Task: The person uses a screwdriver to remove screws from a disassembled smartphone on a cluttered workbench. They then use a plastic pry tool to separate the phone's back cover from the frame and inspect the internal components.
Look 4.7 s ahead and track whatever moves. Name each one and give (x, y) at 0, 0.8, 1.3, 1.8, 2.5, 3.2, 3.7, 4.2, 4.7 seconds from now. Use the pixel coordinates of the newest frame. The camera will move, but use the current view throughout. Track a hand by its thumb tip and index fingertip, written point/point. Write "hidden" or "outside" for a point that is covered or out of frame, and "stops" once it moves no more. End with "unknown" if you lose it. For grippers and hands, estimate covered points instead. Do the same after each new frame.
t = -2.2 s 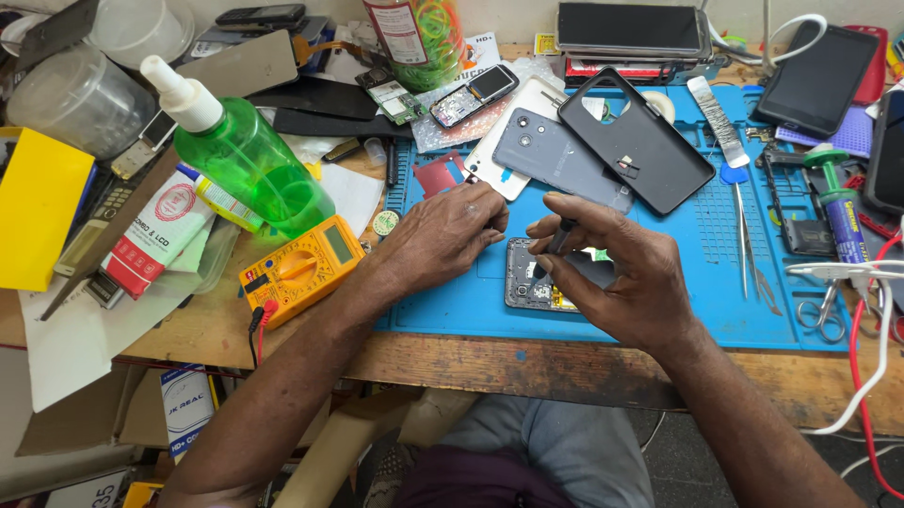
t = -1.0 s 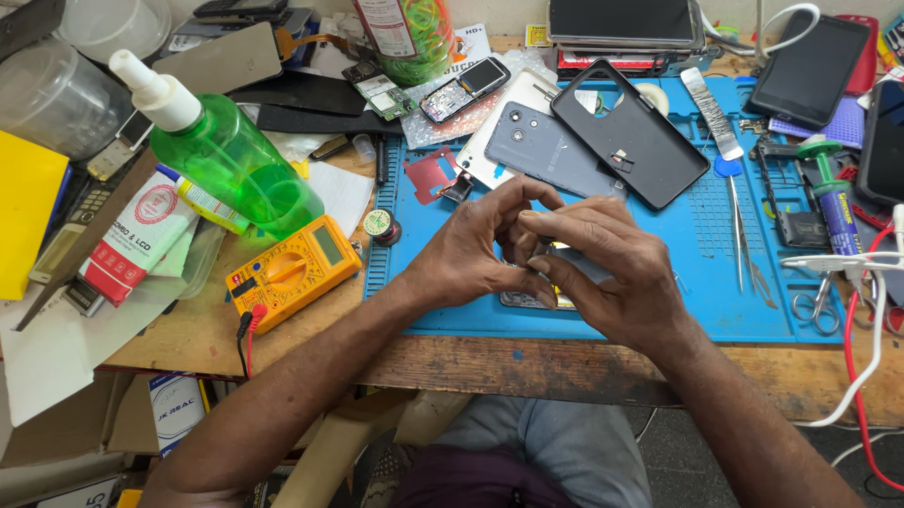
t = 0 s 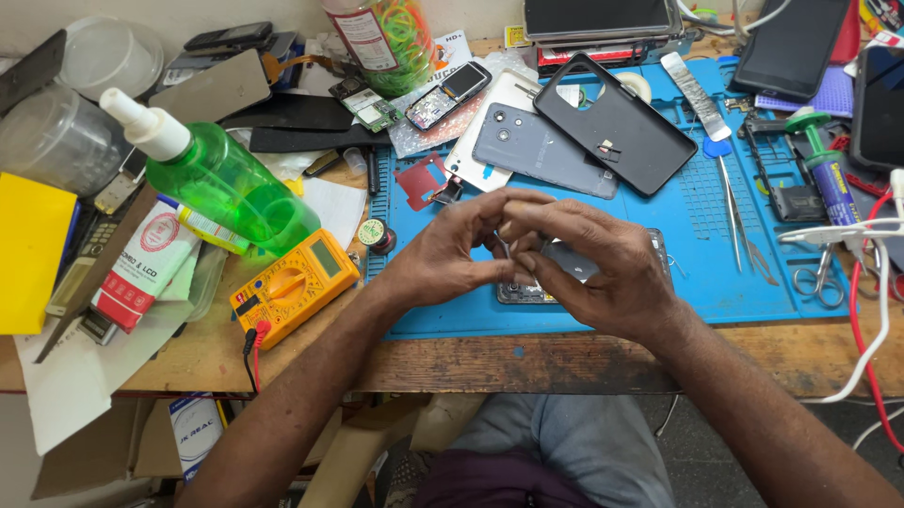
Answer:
black and silver precision screwdriver: (514, 248) (534, 232) (567, 199) (587, 186) (587, 251) (575, 258) (620, 234) (758, 210) (776, 271)
left hand: (527, 284)/(547, 208) (502, 257)/(511, 214) (509, 256)/(504, 245) (475, 215)/(496, 201) (513, 313)/(535, 219) (515, 317)/(535, 223) (527, 300)/(531, 280) (536, 289)/(536, 288) (563, 315)/(578, 223)
right hand: (520, 265)/(515, 202) (529, 264)/(528, 171) (550, 232)/(609, 122) (566, 218)/(623, 110) (567, 276)/(595, 207) (561, 284)/(580, 208) (598, 257)/(688, 164) (713, 231)/outside (746, 276)/(883, 232)

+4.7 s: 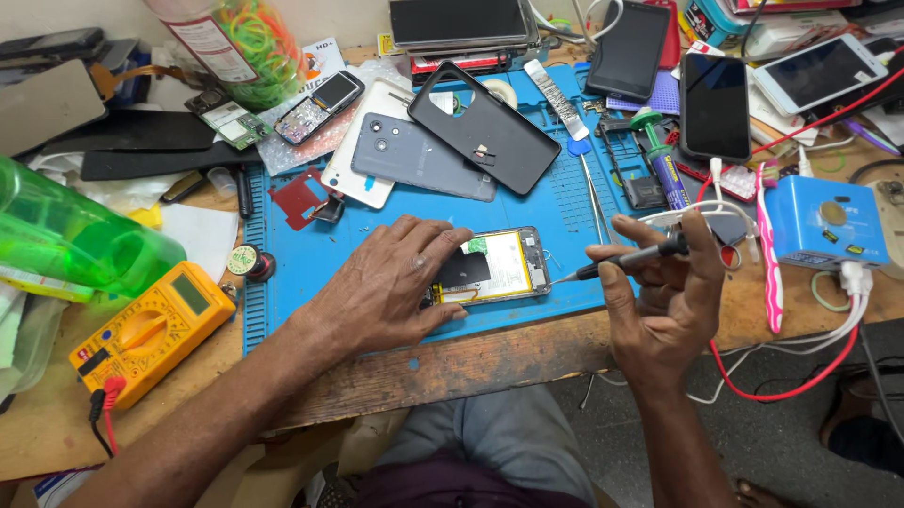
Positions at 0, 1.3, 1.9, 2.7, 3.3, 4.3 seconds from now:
black and silver precision screwdriver: (629, 260) (575, 254) (578, 255) (586, 256) (620, 253) (657, 251)
left hand: (463, 320)/(466, 231) (573, 283)/(598, 200) (570, 293)/(575, 223) (571, 298)/(592, 215) (527, 279)/(534, 277) (529, 285)/(524, 274)
right hand: (609, 266)/(696, 220) (552, 281)/(574, 220) (556, 279)/(576, 222) (568, 282)/(601, 215) (594, 277)/(669, 202) (635, 265)/(666, 251)

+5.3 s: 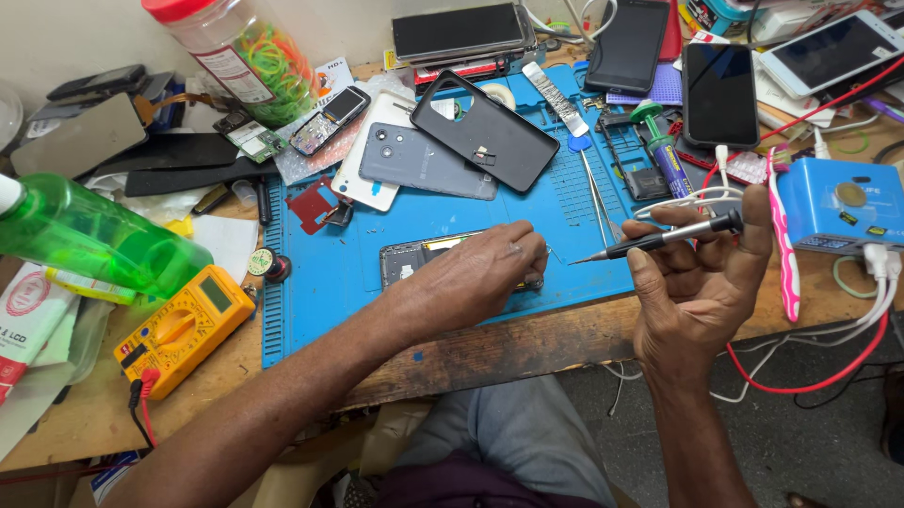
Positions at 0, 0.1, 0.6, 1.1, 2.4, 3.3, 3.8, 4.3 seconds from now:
black and silver precision screwdriver: (661, 238) (659, 238) (656, 238) (659, 237) (636, 245) (639, 242) (635, 242) (632, 259)
left hand: (521, 271)/(528, 274) (527, 275)/(526, 279) (522, 281)/(541, 266) (528, 279)/(527, 277) (522, 279)/(526, 269) (520, 283)/(534, 264) (447, 227)/(452, 223) (341, 229)/(355, 225)
right hand: (633, 253)/(753, 199) (632, 252)/(752, 198) (629, 254)/(751, 198) (630, 252)/(754, 195) (609, 260)/(722, 205) (611, 258)/(726, 203) (608, 262)/(709, 210) (609, 265)/(650, 233)

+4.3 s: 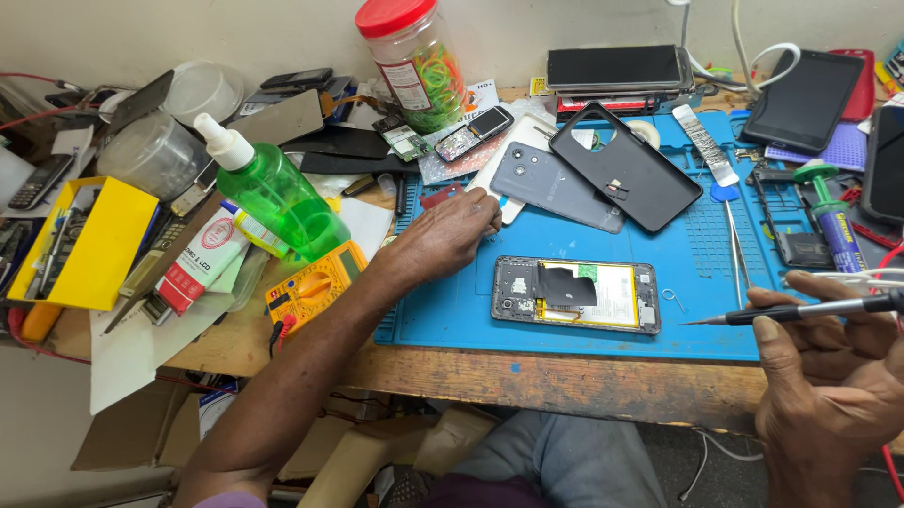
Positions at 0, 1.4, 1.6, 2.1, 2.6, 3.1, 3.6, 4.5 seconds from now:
black and silver precision screwdriver: (798, 310) (761, 289) (719, 281) (713, 272) (697, 242) (687, 253) (697, 263) (691, 252)
left hand: (479, 225)/(490, 224) (581, 298)/(592, 262) (613, 327)/(643, 289) (617, 319)/(650, 278) (683, 274)/(708, 199) (698, 289)/(717, 237) (690, 281)/(715, 227) (695, 305)/(710, 226)
right hand: (766, 312)/(829, 287) (728, 300)/(848, 247) (697, 293)/(779, 236) (682, 284)/(750, 231) (658, 273)/(694, 201) (669, 267)/(698, 208) (686, 265)/(709, 207) (675, 282)/(721, 206)

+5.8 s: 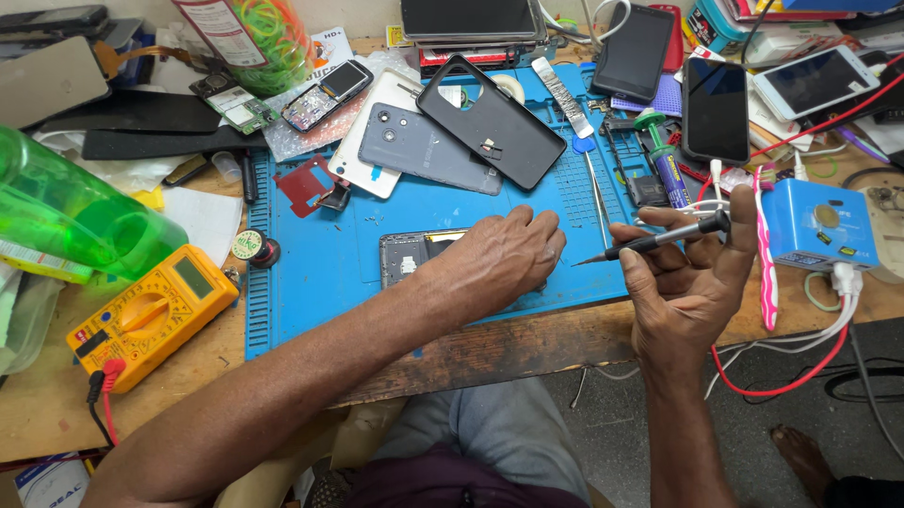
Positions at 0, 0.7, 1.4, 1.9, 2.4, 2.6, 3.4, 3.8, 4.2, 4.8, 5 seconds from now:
black and silver precision screwdriver: (655, 241) (656, 248) (659, 245) (630, 222) (580, 217) (566, 213) (562, 205) (568, 201) (565, 204) (580, 205) (594, 200)
left hand: (535, 259)/(536, 249) (527, 258)/(535, 252) (525, 278)/(531, 260) (526, 254)/(525, 222) (526, 287)/(519, 231) (529, 270)/(536, 213) (575, 246)/(576, 164) (566, 241)/(581, 165) (563, 239)/(576, 176) (525, 230)/(531, 216) (521, 239)/(528, 230)
right hand: (627, 251)/(742, 200) (625, 259)/(739, 208) (627, 264)/(742, 207) (598, 236)/(687, 168) (553, 234)/(602, 170) (549, 235)/(580, 170) (555, 217)/(581, 156) (552, 223)/(587, 159) (547, 232)/(593, 159) (560, 227)/(633, 137) (569, 222)/(653, 140)

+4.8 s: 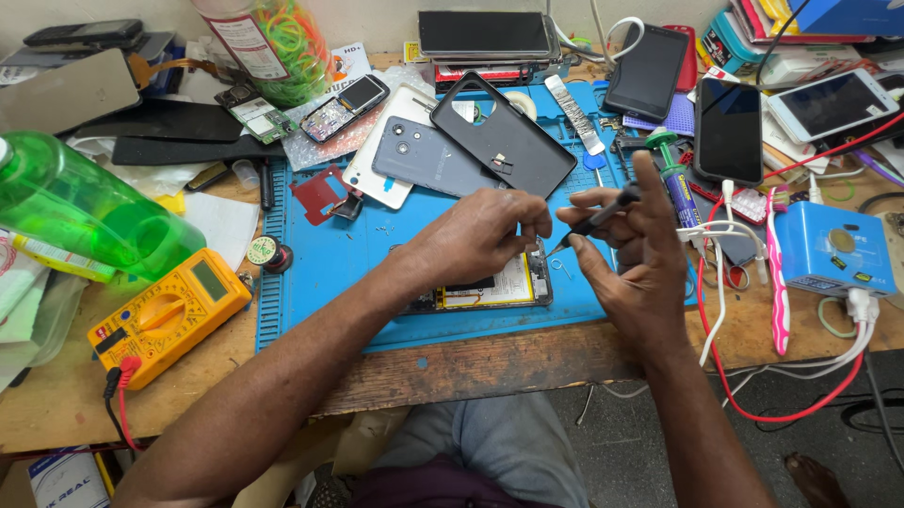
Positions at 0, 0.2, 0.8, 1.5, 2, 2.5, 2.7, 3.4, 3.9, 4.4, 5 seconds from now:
black and silver precision screwdriver: (593, 222) (607, 217) (589, 211) (570, 198) (568, 199) (567, 198) (568, 201) (585, 197) (566, 205) (559, 211) (558, 206)
left hand: (537, 245)/(544, 231) (533, 253)/(540, 245) (526, 261)/(536, 236) (570, 242)/(576, 169) (566, 236)/(587, 153) (563, 238)/(578, 164) (557, 234)/(582, 167) (526, 228)/(539, 214) (514, 256)/(525, 235) (521, 242)/(537, 223) (546, 241)/(564, 157)
right hand: (573, 242)/(647, 157) (581, 238)/(667, 160) (563, 231)/(617, 158) (557, 216)/(582, 153) (553, 222)/(591, 161) (549, 223)/(588, 168) (548, 226)/(590, 172) (567, 218)/(623, 143) (548, 229)/(586, 157) (534, 235)/(573, 170) (532, 235)/(564, 162)

